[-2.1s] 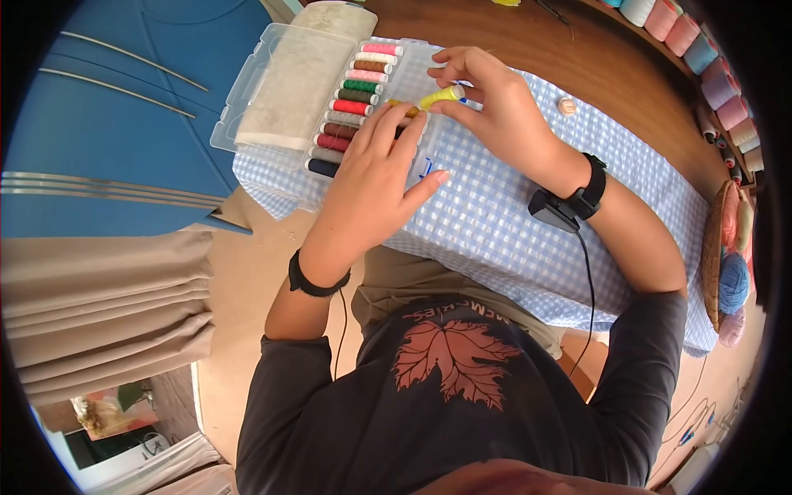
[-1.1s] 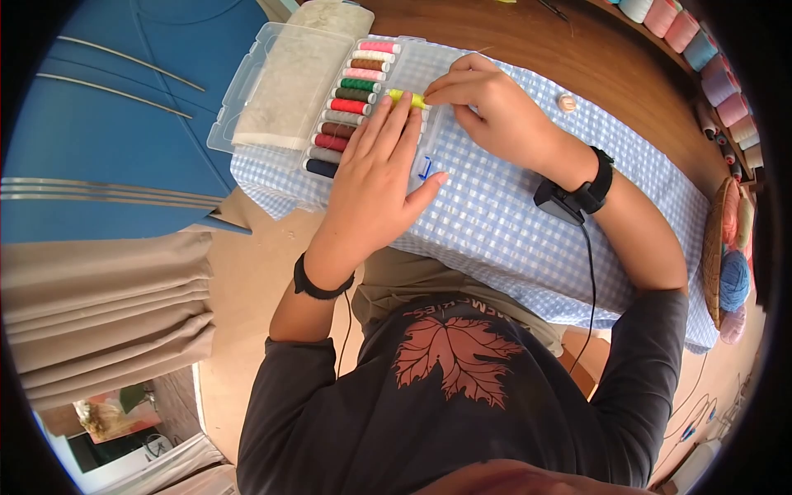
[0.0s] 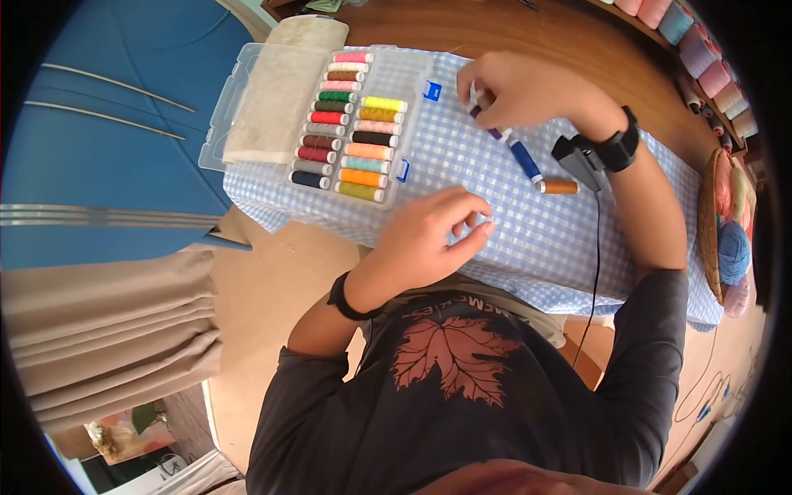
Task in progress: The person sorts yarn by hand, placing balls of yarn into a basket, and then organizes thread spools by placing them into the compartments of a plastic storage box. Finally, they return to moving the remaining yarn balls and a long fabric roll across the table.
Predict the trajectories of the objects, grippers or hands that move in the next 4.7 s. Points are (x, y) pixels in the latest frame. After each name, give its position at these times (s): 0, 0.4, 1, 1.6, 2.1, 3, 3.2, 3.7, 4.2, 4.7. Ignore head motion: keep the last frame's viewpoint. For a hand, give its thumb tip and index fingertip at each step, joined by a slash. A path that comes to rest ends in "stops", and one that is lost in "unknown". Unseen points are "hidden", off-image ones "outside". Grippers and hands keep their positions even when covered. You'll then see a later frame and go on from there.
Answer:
purple thread spool: (488, 124) (398, 85) (394, 92) stops
tan thread spool: (474, 94) (389, 59) (396, 78) stops
golden brown thread spool: (559, 187) (559, 187) (559, 187) (559, 187) (560, 211) (419, 87) (392, 71) (398, 71) stops
blue thread spool: (525, 160) (525, 160) (525, 160) (525, 160) (522, 163) (521, 152) (475, 84) (401, 63) stops
left hand: (485, 230)/(483, 213) (489, 226)/(478, 225) (489, 233)/(474, 232) (537, 248)/(544, 211) (545, 239)/(553, 227) (412, 103)/(417, 62) (412, 133)/(403, 74) (418, 149)/(384, 74) (414, 132)/(388, 66) (463, 120)/(426, 75)
right hand: (485, 120)/(474, 99) (387, 84)/(384, 64) (382, 80)/(401, 74) (517, 81)/(521, 77) (503, 152)/(516, 135) (509, 138)/(509, 135) (481, 70)/(481, 71) (425, 69)/(420, 61) (461, 32)/(453, 26) (558, 102)/(545, 81)

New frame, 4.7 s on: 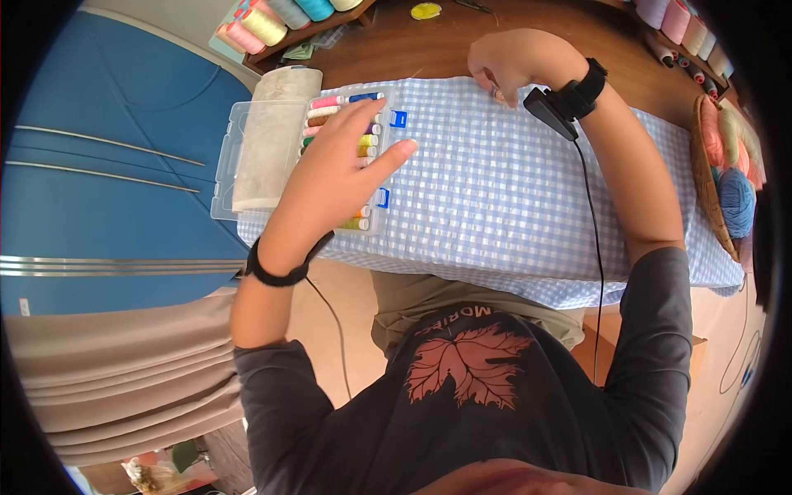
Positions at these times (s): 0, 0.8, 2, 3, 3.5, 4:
small beige bobbin: (500, 94) (372, 152) (360, 160) (384, 81) (377, 93) (382, 92)
left hand: (410, 145)/(380, 109) (360, 153)/(360, 141) (347, 156)/(357, 141) (360, 158)/(364, 162) (360, 162)/(368, 167) unknown
right hand: (518, 99)/(502, 82) (378, 164)/(371, 148) (373, 161)/(377, 154) (382, 83)/(382, 78) (379, 94)/(379, 88) (381, 88)/(384, 81)

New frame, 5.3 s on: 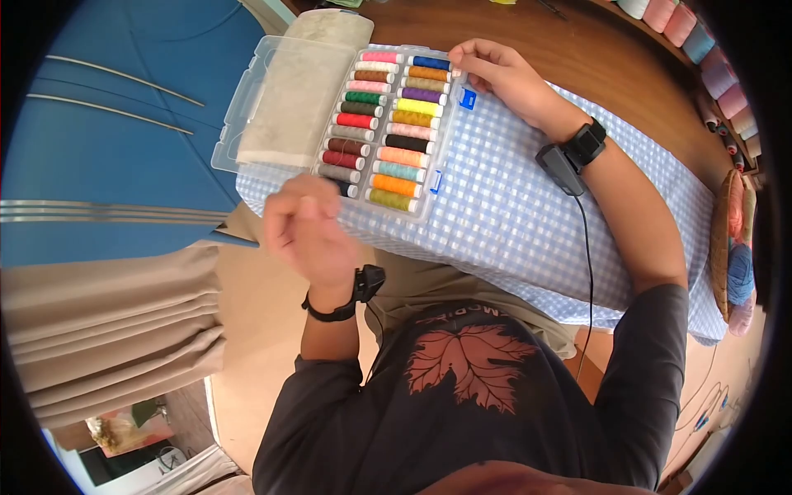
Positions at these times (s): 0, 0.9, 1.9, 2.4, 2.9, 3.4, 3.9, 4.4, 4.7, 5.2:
clear plastic thread storage box: (366, 121) (370, 125) (384, 126) (385, 127) (384, 127) (386, 126) (387, 124) (391, 122) (406, 104) (434, 26)
bright yellow thread spool: (418, 108) (418, 108) (418, 108) (418, 108) (418, 108) (418, 108) (418, 108) (418, 108) (433, 85) (463, 15)
purple thread spool: (422, 95) (422, 95) (422, 95) (422, 95) (422, 95) (422, 95) (422, 95) (422, 95) (436, 74) hidden
tan thread spool: (426, 84) (426, 84) (426, 84) (426, 84) (426, 84) (426, 84) (426, 84) (426, 84) (440, 65) hidden
golden brown thread spool: (428, 73) (428, 73) (428, 73) (428, 73) (428, 73) (428, 73) (428, 73) (428, 73) (442, 56) hidden
blue thread spool: (431, 62) (431, 62) (431, 62) (431, 62) (431, 62) (431, 62) (431, 62) (431, 62) (446, 47) hidden
left hand: (310, 203)/(319, 207) (292, 184)/(271, 161) (450, 195)/(451, 144) (457, 191)/(444, 178) (436, 187)/(432, 180) (439, 178)/(446, 137) (434, 177)/(422, 132) (432, 187)/(427, 138) (455, 167)/(447, 114) (477, 67)/(464, 27)
right hand: (456, 61)/(446, 60) (466, 42)/(447, 61) (444, 69)/(457, 68) (446, 62)/(454, 53) (447, 65)/(451, 62) (447, 65)/(451, 62) (447, 64)/(450, 63) (448, 62)/(451, 56) (459, 54)/(465, 44) (483, 33)/(496, 51)

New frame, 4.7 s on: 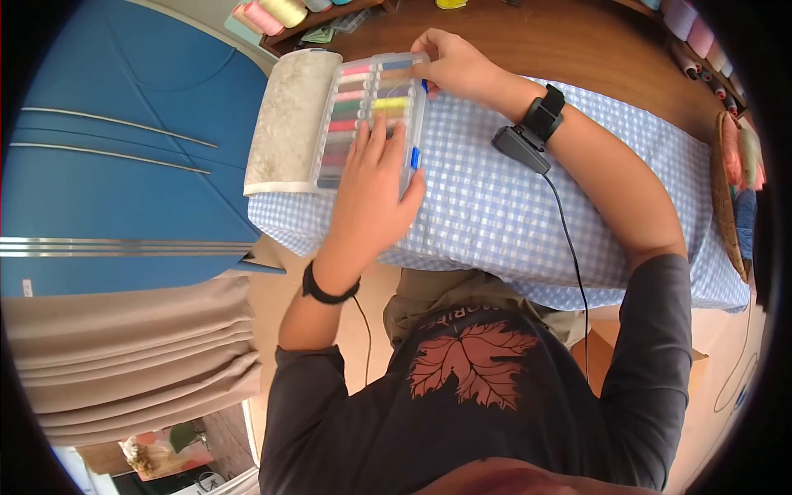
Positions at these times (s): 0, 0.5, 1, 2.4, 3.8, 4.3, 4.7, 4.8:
clear plastic thread storage box: (371, 124) (386, 49) (384, 34) stops
bright yellow thread spool: (390, 103) (407, 32) (403, 18) stops
left hand: (415, 171)/(398, 126) (429, 77)/(411, 43) (427, 50)/(412, 24) (425, 71)/(397, 35) unknown
right hand: (408, 69)/(415, 58) (426, 44)/(443, 57) (431, 39)/(440, 57) (435, 48)/(439, 59) stops

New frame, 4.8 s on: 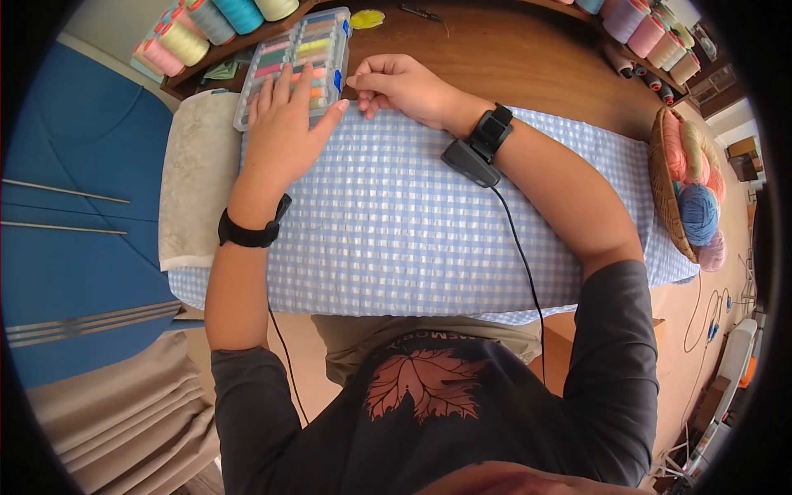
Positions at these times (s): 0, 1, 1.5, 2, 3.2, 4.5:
clear plastic thread storage box: (293, 67) (293, 67) (293, 67) (293, 67) (296, 63) (272, 131)
bright yellow thread spool: (313, 45) (313, 45) (313, 45) (313, 45) (313, 46) (295, 98)
right hand: (348, 81)/(356, 92) (349, 79)/(354, 93) (351, 79)/(357, 92) (350, 80)/(355, 93) (347, 76)/(347, 92) (366, 41)/(353, 54)

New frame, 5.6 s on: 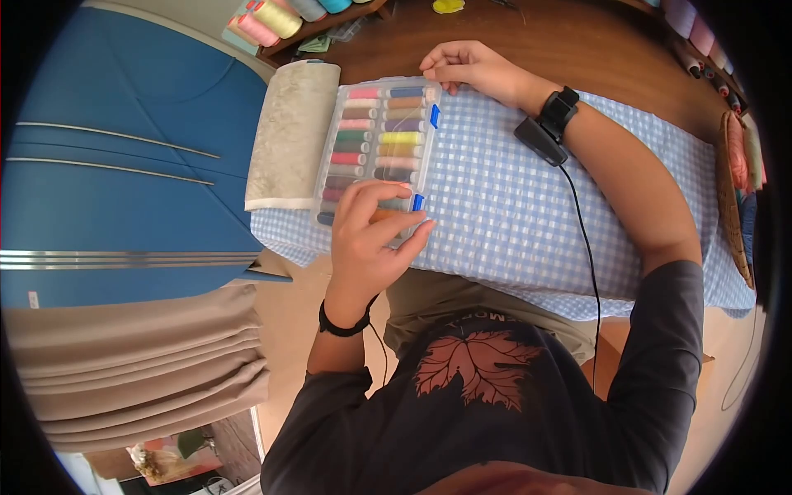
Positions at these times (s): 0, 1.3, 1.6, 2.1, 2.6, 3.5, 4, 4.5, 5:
clear plastic thread storage box: (377, 155) (380, 156) (380, 157) (379, 154) (352, 155) (362, 152) stops
orange thread spool: hidden (386, 213) (386, 213) (386, 213) (386, 213) (386, 213) (386, 213) (387, 209) (497, 101)
left hand: (419, 222)/(419, 211) (418, 238)/(370, 174) (417, 235)/(368, 174) (411, 231)/(359, 173) (216, 211)/(246, 185) (366, 225)/(313, 211) (378, 234)/(347, 230) (385, 236)/(353, 230) (394, 225)/(363, 215)
right hand: (427, 76)/(422, 73) (428, 120)/(409, 88) (429, 117)/(407, 88) (447, 122)/(411, 84) (444, 119)/(408, 85) (439, 125)/(408, 86) (373, 203)/(348, 199) (385, 213)/(360, 206) (473, 92)/(468, 87)

